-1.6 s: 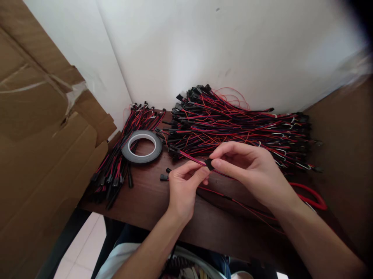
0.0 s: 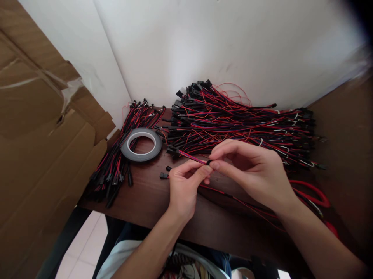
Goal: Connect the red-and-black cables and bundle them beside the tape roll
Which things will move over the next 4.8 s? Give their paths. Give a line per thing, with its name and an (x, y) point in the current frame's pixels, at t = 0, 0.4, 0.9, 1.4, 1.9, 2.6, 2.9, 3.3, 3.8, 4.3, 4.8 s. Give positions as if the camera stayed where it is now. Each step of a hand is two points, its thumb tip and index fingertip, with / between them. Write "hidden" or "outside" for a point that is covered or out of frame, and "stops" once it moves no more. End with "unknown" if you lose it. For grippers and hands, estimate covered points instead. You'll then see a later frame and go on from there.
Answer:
red-and-black cable with connectors: (214, 167) (214, 166) (217, 166) (215, 163) (215, 163) (218, 164) (216, 164) (217, 165) (216, 163) (219, 162) (219, 160)
small strip of black tape: (209, 162) (208, 163) (212, 160) (210, 158) (210, 158) (213, 159) (213, 158) (210, 156) stops
left hand: (216, 165)/(211, 166) (217, 167)/(212, 169) (212, 163)/(212, 167) (210, 162)/(210, 163) (211, 161)/(210, 162) (215, 163)/(214, 162) (213, 162)/(213, 161) (210, 160)/(210, 159) (212, 162)/(209, 162) (207, 157)/(206, 151) (202, 151)/(205, 153)
right hand: (211, 161)/(212, 162) (212, 163)/(212, 166) (214, 168)/(211, 157) (211, 168)/(211, 162) (210, 161)/(214, 164) (213, 158)/(219, 171) (211, 165)/(218, 167) (211, 172)/(214, 163) (209, 166)/(213, 165) (212, 165)/(217, 167) (213, 160)/(216, 162)

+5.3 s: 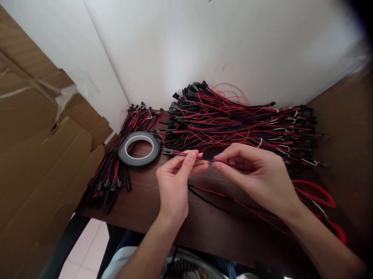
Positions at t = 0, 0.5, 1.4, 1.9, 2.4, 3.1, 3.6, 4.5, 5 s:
red-and-black cable with connectors: (216, 160) (218, 160) (218, 158) (219, 158) (218, 158) (218, 158) (219, 157) (221, 155) (221, 155)
left hand: (197, 152)/(200, 153) (201, 152)/(202, 153) (201, 151)/(205, 153) (201, 151)/(204, 153) (202, 151)/(205, 153) (203, 152)/(207, 153) (205, 153)/(208, 153) (207, 154)/(205, 149) (210, 153)/(208, 149)
right hand: (213, 164)/(215, 164) (215, 161)/(218, 164) (218, 152)/(221, 155) (217, 152)/(220, 156) (215, 154)/(219, 157) (215, 154)/(219, 157) (216, 154)/(220, 157) (221, 155)/(228, 153) (221, 155)/(216, 152)

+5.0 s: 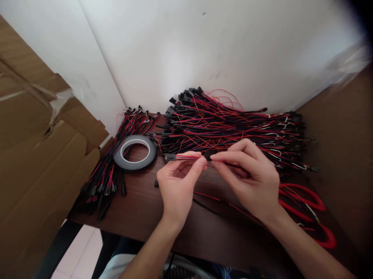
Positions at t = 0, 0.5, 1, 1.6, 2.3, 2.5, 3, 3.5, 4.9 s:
red-and-black cable with connectors: (216, 160) (213, 159) (211, 161) (207, 161) (206, 165) stops
small strip of black tape: (208, 157) (206, 158) (204, 161) (197, 161) (195, 163) (195, 163) (198, 164) (195, 163) (195, 165)
left hand: (205, 158)/(203, 154) (202, 156)/(204, 157) (201, 157)/(199, 157) (198, 155)/(193, 154) (196, 156)/(190, 158) (196, 156)/(191, 157) (199, 161)/(193, 153) (195, 153)/(195, 158) (192, 155)/(193, 160)
right hand: (216, 160)/(211, 157) (213, 162)/(209, 156) (206, 163)/(206, 153) (205, 162)/(207, 159) (204, 165)/(205, 164) (202, 166)/(202, 166) (202, 165)/(202, 167) (201, 168)/(202, 171) (201, 169)/(201, 168)

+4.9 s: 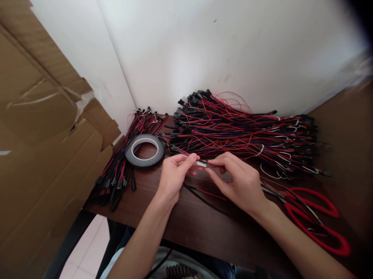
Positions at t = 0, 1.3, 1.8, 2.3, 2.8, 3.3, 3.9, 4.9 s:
small strip of black tape: (202, 164) (201, 162) (204, 160) (206, 160) (210, 160) (206, 161) (203, 160) hidden
left hand: (200, 154)/(201, 159) (201, 153)/(202, 158) (203, 154)/(205, 157) (202, 154)/(207, 158) (206, 157)/(212, 159) (200, 154)/(203, 156) (198, 155)/(203, 159) (208, 162)/(209, 161)
right hand: (209, 169)/(209, 167) (209, 166)/(202, 164) (210, 163)/(208, 164) (211, 160)/(210, 162) (213, 160)/(212, 158) (212, 167)/(211, 167) (210, 165)/(208, 162) (211, 162)/(209, 163)

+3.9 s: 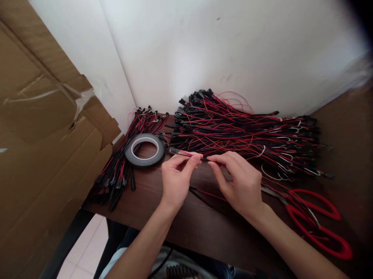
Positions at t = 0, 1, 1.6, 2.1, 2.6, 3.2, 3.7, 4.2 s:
left hand: (199, 153)/(204, 158) (209, 161)/(210, 160) (206, 161)/(205, 162) (208, 162)/(206, 163) (211, 164)/(203, 165) (206, 162)/(205, 160) (208, 167)/(209, 158) (208, 165)/(206, 163)

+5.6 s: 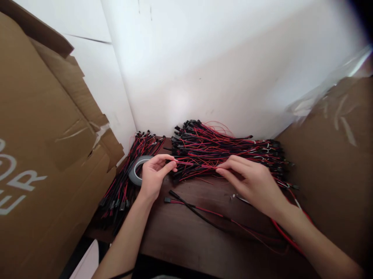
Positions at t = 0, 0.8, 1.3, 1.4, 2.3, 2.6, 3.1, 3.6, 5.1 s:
red-and-black cable with connectors: (210, 167) (213, 183) (215, 205) (214, 209) (215, 213) (214, 211) (214, 211) (212, 208) (204, 198)
small strip of black tape: (198, 166) (205, 181) (204, 201) (203, 205) (197, 205) (196, 205) (196, 204) (197, 203) (194, 197)
left hand: (177, 162)/(173, 158) (179, 182)/(182, 177) (180, 198)/(181, 194) (179, 200)/(181, 197) (175, 199)/(178, 196) stops
right hand: (219, 170)/(219, 174) (244, 190)/(243, 194) (259, 218)/(261, 224) (258, 223)/(261, 228) (250, 227)/(248, 229) (247, 223)/(246, 225) (240, 217)/(252, 232) (219, 212)/(222, 210) (209, 198)/(210, 203)

